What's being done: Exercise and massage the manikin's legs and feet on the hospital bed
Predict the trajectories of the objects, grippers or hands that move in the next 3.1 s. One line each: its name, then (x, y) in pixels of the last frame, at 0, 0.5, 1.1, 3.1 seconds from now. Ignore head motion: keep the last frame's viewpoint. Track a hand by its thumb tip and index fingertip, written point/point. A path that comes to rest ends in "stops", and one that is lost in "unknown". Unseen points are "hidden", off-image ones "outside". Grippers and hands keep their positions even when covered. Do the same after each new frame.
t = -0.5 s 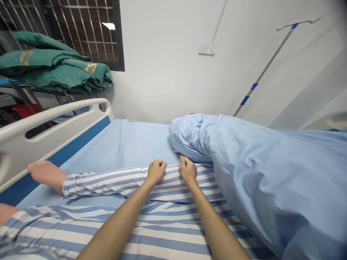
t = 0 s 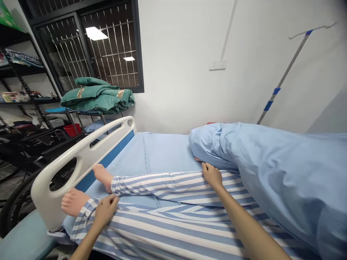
left hand: (118, 195)/(114, 205) (116, 197)/(118, 202) (116, 199)/(117, 204) (109, 195)/(113, 198)
right hand: (203, 164)/(202, 169) (149, 187)/(149, 192) (120, 202)/(118, 210) (113, 192)/(109, 201)

